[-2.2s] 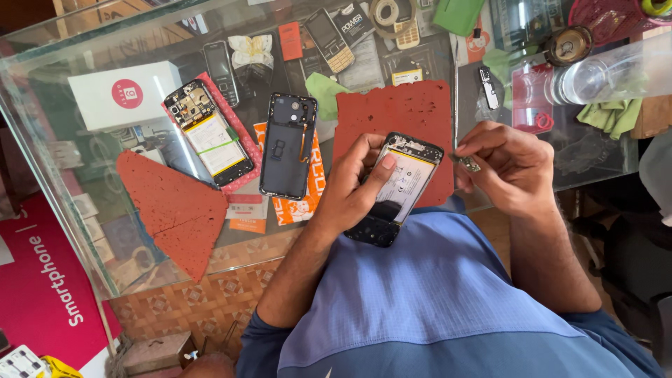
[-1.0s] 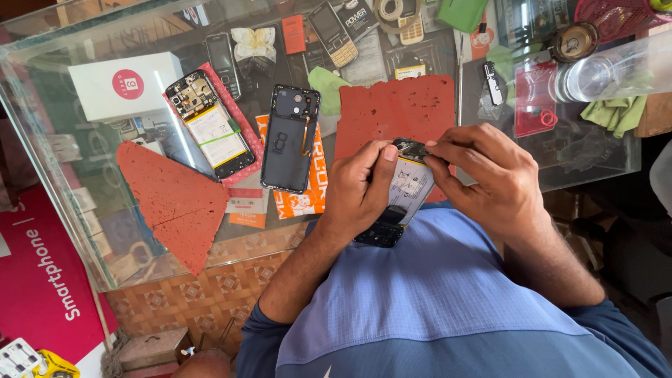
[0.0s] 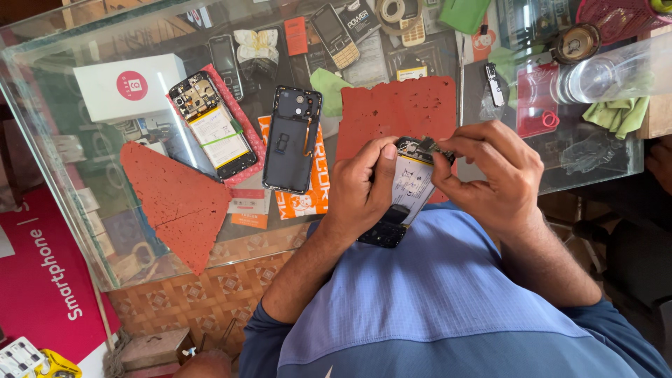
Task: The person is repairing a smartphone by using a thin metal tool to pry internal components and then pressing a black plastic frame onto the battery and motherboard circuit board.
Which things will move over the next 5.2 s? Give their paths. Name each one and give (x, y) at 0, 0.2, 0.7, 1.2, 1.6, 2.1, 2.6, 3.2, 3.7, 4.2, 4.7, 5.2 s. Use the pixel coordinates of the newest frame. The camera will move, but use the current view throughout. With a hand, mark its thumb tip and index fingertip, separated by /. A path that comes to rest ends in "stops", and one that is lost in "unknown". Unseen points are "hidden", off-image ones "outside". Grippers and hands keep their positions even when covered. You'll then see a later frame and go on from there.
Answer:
small circuit board: (435, 148) (436, 144) (431, 154) (434, 153) (431, 153) (428, 154) (431, 154) (445, 184) (447, 187) (441, 185) (420, 157) (419, 158)
left hand: (393, 148)/(401, 141) (394, 149)/(401, 141) (395, 149)/(403, 140) (400, 155)/(390, 151) (399, 155)/(390, 155) (406, 160)/(397, 156) (401, 159)/(399, 143) (398, 161)/(399, 142) (396, 162)/(397, 144) (394, 161)/(395, 146) (395, 158)/(397, 151) (397, 160)/(400, 153)
right hand: (435, 152)/(444, 141) (442, 147)/(447, 137) (430, 154)/(435, 146) (433, 153)/(440, 144) (441, 157)/(446, 152) (435, 160)/(441, 151) (445, 157)/(453, 152) (442, 179)/(451, 189) (443, 186)/(457, 196) (443, 177)/(459, 181) (425, 169)/(432, 155) (428, 164)/(433, 150)

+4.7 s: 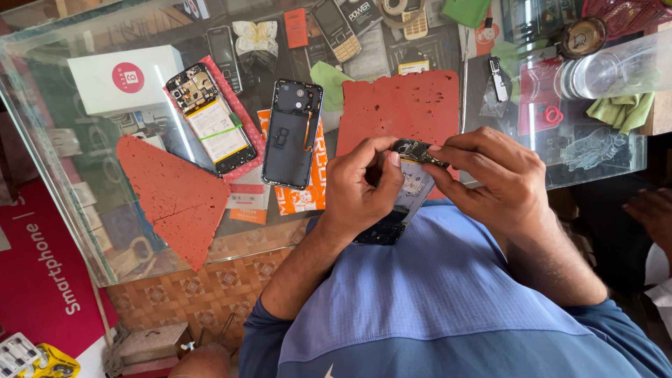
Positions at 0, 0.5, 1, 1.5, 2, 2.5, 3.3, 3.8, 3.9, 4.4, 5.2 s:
opened smartphone with exposed white battery: (406, 193) (407, 193) (411, 195) (414, 196) (416, 196) (422, 197) (423, 199) (423, 200) (423, 199) (433, 194) (436, 193)
small circuit board: (423, 153) (422, 154) (418, 156) (418, 158) (419, 160) (433, 174) (427, 174) (431, 174) (430, 173) hidden hidden
left hand: (398, 154)/(400, 147) (400, 156)/(403, 149) (405, 161)/(410, 153) (407, 163)/(413, 154) (410, 166)/(414, 156) (415, 175)/(403, 180) (419, 178)/(405, 183) (409, 183)/(411, 176) (412, 184)/(412, 174) (425, 189)/(427, 172) (427, 187)/(431, 168)
right hand: (428, 165)/(436, 151) (431, 160)/(436, 146) (429, 161)/(436, 154) (429, 162)/(440, 161) (430, 165)/(433, 161) (441, 187)/(442, 157) (434, 175)/(445, 161) (433, 179)/(444, 170) (432, 179)/(446, 172) (437, 185)/(451, 175) (440, 182)/(453, 172)

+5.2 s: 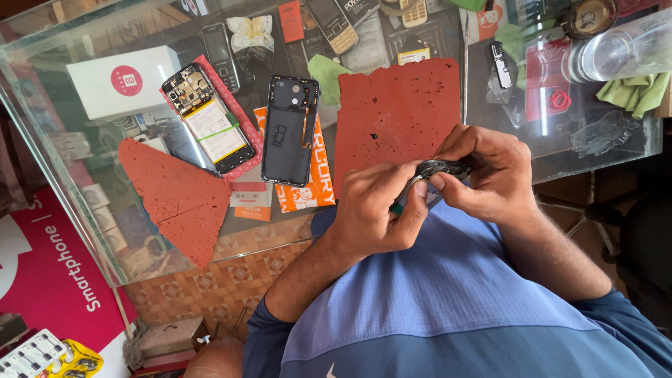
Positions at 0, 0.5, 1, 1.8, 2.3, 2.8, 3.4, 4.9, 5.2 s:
opened smartphone with exposed white battery: (430, 190) (429, 188) (425, 194) (422, 187) (411, 181) (411, 178) (393, 171) (395, 177) (406, 183)
small circuit board: hidden hidden hidden hidden (425, 148) (416, 139) (398, 125) (400, 139) (412, 158)
thin metal pry tool: (466, 80) (466, 80) (466, 80) (466, 80) (466, 80) (466, 80) (466, 81) (453, 92) (454, 85)
left hand: (421, 185)/(424, 165) (421, 184)/(426, 166) (412, 179)/(419, 168) (408, 179)/(413, 165) (391, 157)/(393, 140) (396, 155)/(387, 151) (389, 143)/(385, 114) (376, 146)/(382, 150) (392, 162)/(392, 163)
right hand: (435, 178)/(448, 168) (431, 176)/(451, 170) (431, 187)/(445, 171) (419, 174)/(442, 159) (431, 155)/(429, 131) (434, 148)/(433, 130) (456, 98)/(470, 94) (451, 113)/(463, 110) (436, 155)/(438, 131)

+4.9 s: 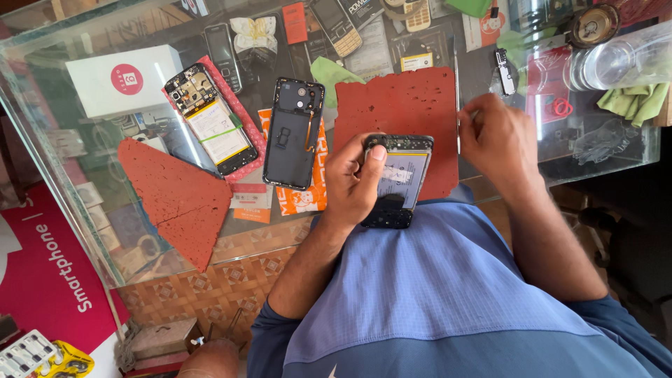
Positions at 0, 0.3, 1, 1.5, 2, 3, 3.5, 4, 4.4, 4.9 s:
opened smartphone with exposed white battery: (399, 181) (411, 187) (421, 191) (426, 185) (435, 182) (444, 184) (411, 176) (396, 157) (380, 159) (387, 154)
small circuit board: (405, 143) (417, 162) hidden hidden hidden hidden (429, 136) (436, 127) (419, 131) (421, 133)
left hand: (381, 149)/(387, 153) (398, 166)/(397, 166) (409, 188)/(415, 175) (414, 186)/(422, 171) (423, 189)/(431, 172) (432, 194)/(437, 168) (412, 147)/(415, 115) (314, 139)/(296, 125) (314, 155)/(269, 126) (321, 151)/(284, 132)
right hand: (455, 118)/(468, 114) (442, 160)/(445, 136) (432, 184)/(440, 168) (425, 178)/(445, 163) (437, 181)/(448, 161) (444, 187)/(463, 165) (451, 150)/(437, 130) (445, 143)/(439, 129) (428, 145)/(428, 126) (450, 122)/(444, 111)

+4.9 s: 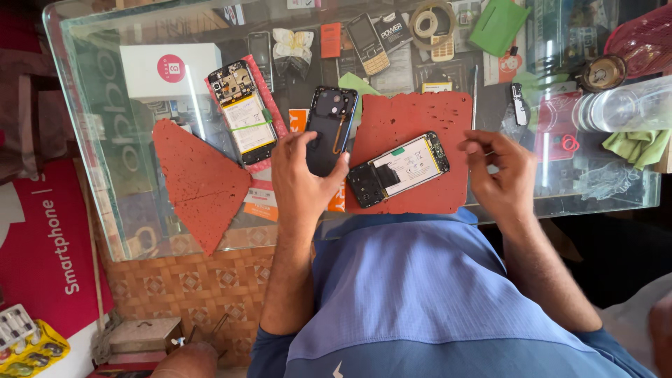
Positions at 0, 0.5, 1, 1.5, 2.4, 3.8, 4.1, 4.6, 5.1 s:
opened smartphone with exposed white battery: (398, 169) (398, 169) (398, 169) (413, 162) (415, 160) (390, 168) (404, 162) stops
small black and white speaker module: (519, 104) (525, 104) (457, 160) (449, 143) (447, 147) hidden (443, 157) stops
black and blue plastic phone frame: (328, 133) (337, 133) (337, 135) (337, 135) (337, 135) (321, 131) (325, 129) (329, 130) (287, 125)
left hand: (345, 155)/(314, 133) (355, 154)/(325, 134) (418, 175)/(402, 139) (433, 188)/(435, 139) (428, 184)/(436, 140) (340, 161)/(330, 165) (340, 160)/(330, 166) (336, 158)/(328, 161) (288, 155)/(286, 158)
right hand: (470, 144)/(465, 134) (512, 124)/(528, 110) (452, 167)/(456, 153) (443, 166)/(441, 150) (450, 163)/(451, 148) (416, 166)/(418, 150) (368, 184)/(358, 166) (351, 177)/(343, 144) (352, 170)/(344, 144)

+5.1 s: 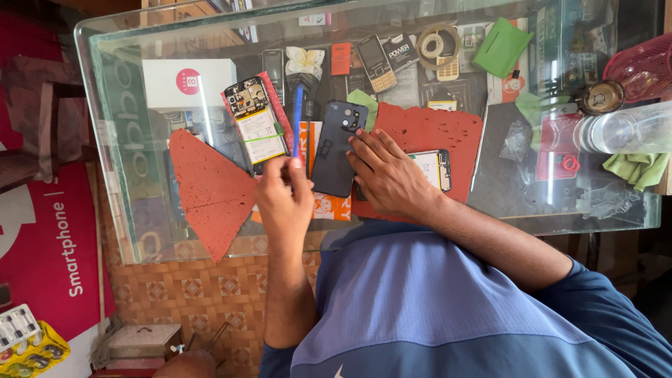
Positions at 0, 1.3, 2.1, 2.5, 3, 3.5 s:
black and blue plastic phone frame: (297, 131) (205, 148) (399, 165) (423, 169) (441, 163) (431, 178)
dark phone back cover: (338, 148) (339, 142) (344, 135) stops
left hand: (298, 160)/(295, 164) (217, 185)/(223, 187) (402, 210)/(397, 196) (376, 200)/(365, 149) (407, 200)/(389, 171) (404, 205)/(394, 203)
right hand: (359, 178)/(352, 152) (360, 176)/(354, 149) (411, 210)/(423, 147) (452, 207)/(450, 141) (469, 199)/(470, 132) (458, 205)/(458, 151)

